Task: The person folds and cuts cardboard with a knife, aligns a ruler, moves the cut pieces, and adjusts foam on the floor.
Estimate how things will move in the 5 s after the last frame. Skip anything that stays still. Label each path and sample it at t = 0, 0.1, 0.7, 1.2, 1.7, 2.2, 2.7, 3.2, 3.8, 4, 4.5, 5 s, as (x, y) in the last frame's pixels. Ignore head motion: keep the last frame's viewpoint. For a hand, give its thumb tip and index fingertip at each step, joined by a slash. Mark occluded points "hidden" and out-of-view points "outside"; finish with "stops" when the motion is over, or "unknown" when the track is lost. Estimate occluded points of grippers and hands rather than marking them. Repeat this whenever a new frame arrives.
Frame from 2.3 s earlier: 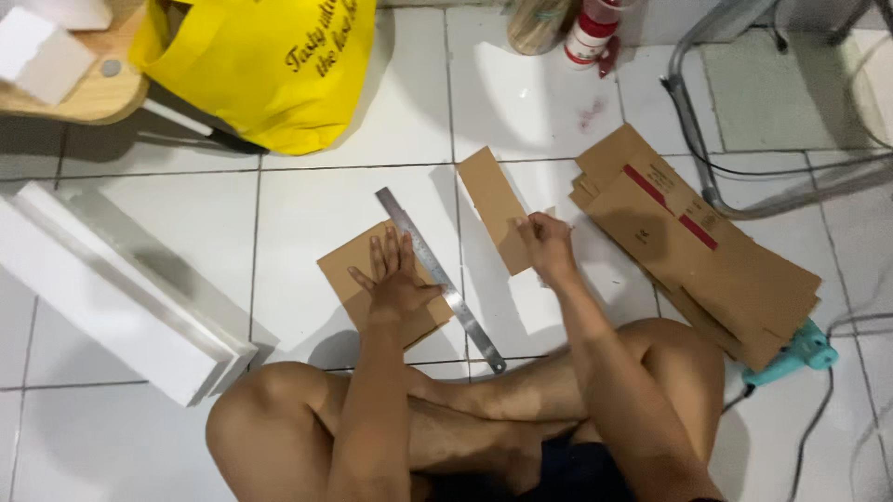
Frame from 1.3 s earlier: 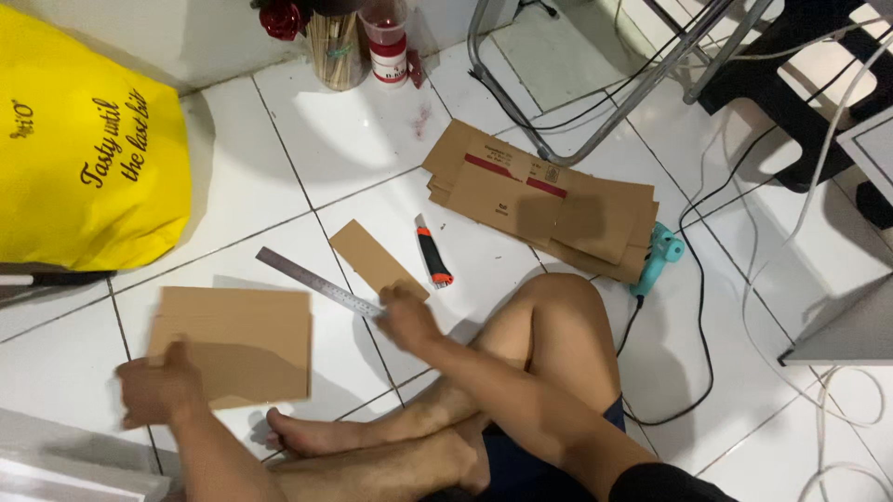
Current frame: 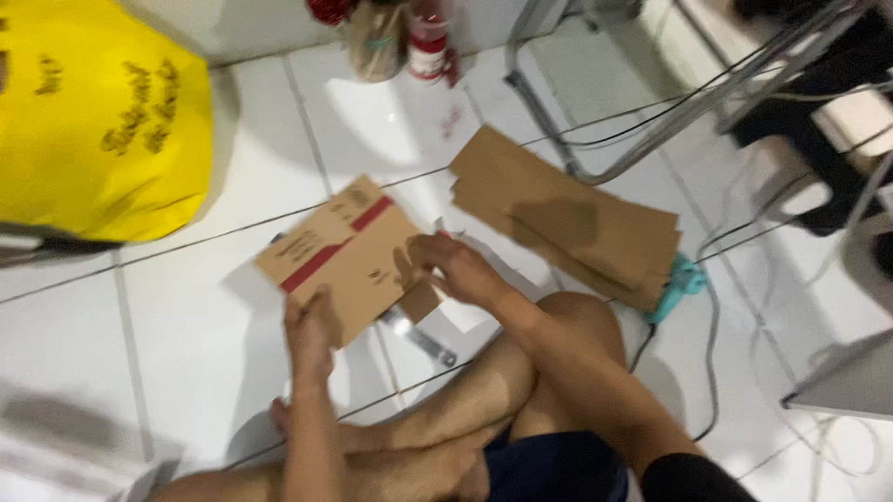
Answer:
red-striped printed cardboard: (345, 259) (340, 255) (362, 259) (371, 264) (343, 253) (331, 252) (326, 256) (326, 260) (330, 258) (331, 261) (373, 258) (418, 264)
long printed cardboard pieces: (565, 212) (565, 212) (560, 193) (564, 205) (491, 119) (457, 130) (521, 120) (506, 98) (452, 189) (457, 184) (392, 150) (392, 150)
large plain cardboard sheets: (572, 258) (572, 258) (572, 258) (572, 258) (572, 258) (572, 258) (572, 258) (572, 258) (572, 258) (572, 258) (558, 211) (546, 219)
left hand: (326, 279)/(313, 269) (316, 282)/(304, 270) (332, 272)/(326, 268) (344, 276)/(338, 272) (320, 282)/(311, 277) (307, 279)/(301, 273) (302, 278)/(297, 272) (302, 282)/(298, 277) (306, 281)/(301, 275) (308, 283)/(303, 279) (342, 278)/(335, 271) (390, 277)/(388, 274)
right hand: (421, 272)/(413, 245) (461, 239)/(464, 208) (551, 188)/(558, 190) (536, 230)/(543, 218) (527, 168)/(529, 159) (511, 198)/(507, 185) (493, 219)/(522, 203) (515, 207)/(531, 183) (481, 223)/(471, 203) (471, 211)/(464, 190) (549, 200)/(570, 201) (563, 234)/(581, 223)

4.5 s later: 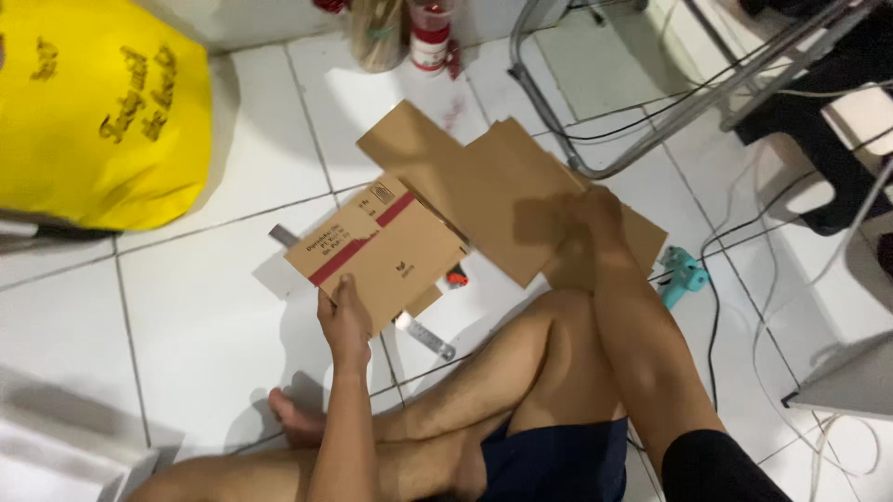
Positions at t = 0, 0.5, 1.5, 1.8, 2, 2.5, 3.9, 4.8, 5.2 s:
steel ruler: (400, 321) (400, 321) (400, 321) (400, 321) (400, 321) (400, 321) (364, 294) (382, 291) (372, 287)
red-striped printed cardboard: (377, 252) (424, 257) (414, 228) (422, 186) (429, 190) (431, 198) stops
large plain cardboard sheets: (565, 206) (562, 207) (574, 107) (499, 130) (500, 155) (482, 175) stops
white foam strip: hidden hidden hidden hidden hidden hidden outside outside (71, 248)
left hand: (345, 273)/(338, 265) (394, 271)/(392, 268) (390, 251)/(387, 241) (428, 195)/(429, 193) (421, 201)/(414, 204) (370, 306)/(361, 300) (114, 450)/outside (155, 413)/(115, 309) (209, 352)/(167, 261)
right hand: (557, 194)/(578, 195) (570, 230)/(588, 218) (625, 152)/(624, 130) (547, 190)/(548, 178) (535, 193)/(540, 177) (536, 207)/(545, 191) (396, 311)/(388, 292) (457, 244)/(467, 235) (380, 320)/(387, 303)

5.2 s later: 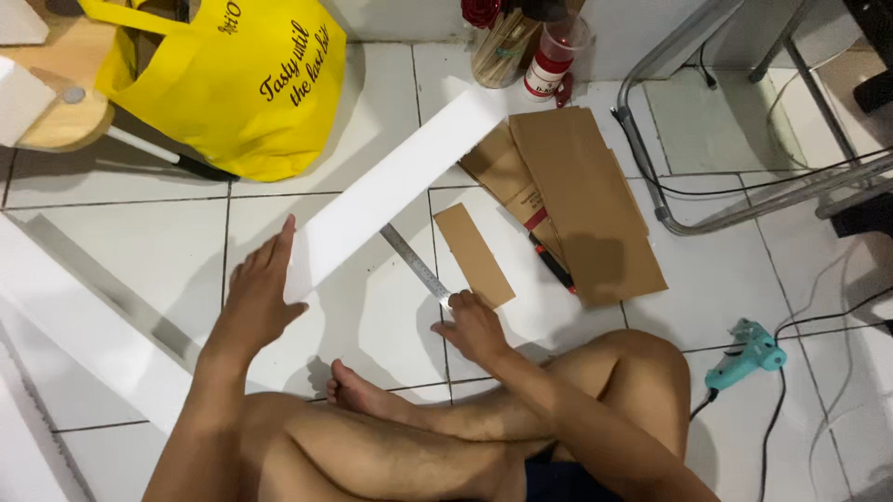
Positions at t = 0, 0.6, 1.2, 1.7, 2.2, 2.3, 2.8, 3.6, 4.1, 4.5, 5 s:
steel ruler: (435, 286) (484, 258) (492, 243) (452, 237) (468, 247) (471, 247) (422, 273) (533, 234) (503, 236) (450, 247) (463, 246)
white foam strip: (388, 192) (366, 239) (360, 264) (166, 363) (166, 363) (166, 363) (166, 363) (166, 363) (360, 285) (355, 289) (309, 271)
white foam strip: (87, 323) (87, 323) (87, 323) (67, 329) (9, 317) outside outside (232, 341) (217, 317) stops
left hand: (300, 307)/(290, 216) (272, 333)/(260, 236) (335, 324)/(322, 262) (140, 341)/(78, 351) (143, 411)/(9, 411) (129, 447)/outside outside (314, 351)/(352, 276) (289, 346)/(299, 288) (372, 329)/(369, 274) (331, 313)/(283, 278)
right hand: (443, 319)/(452, 304) (497, 286)/(502, 285) (510, 267)/(516, 258) (477, 267)/(483, 258) (483, 269)/(489, 262) (485, 269)/(488, 263) (448, 297)/(445, 295) (533, 247)/(537, 246) (507, 252)/(510, 249) (466, 269)/(467, 263) (474, 265)/(472, 252)

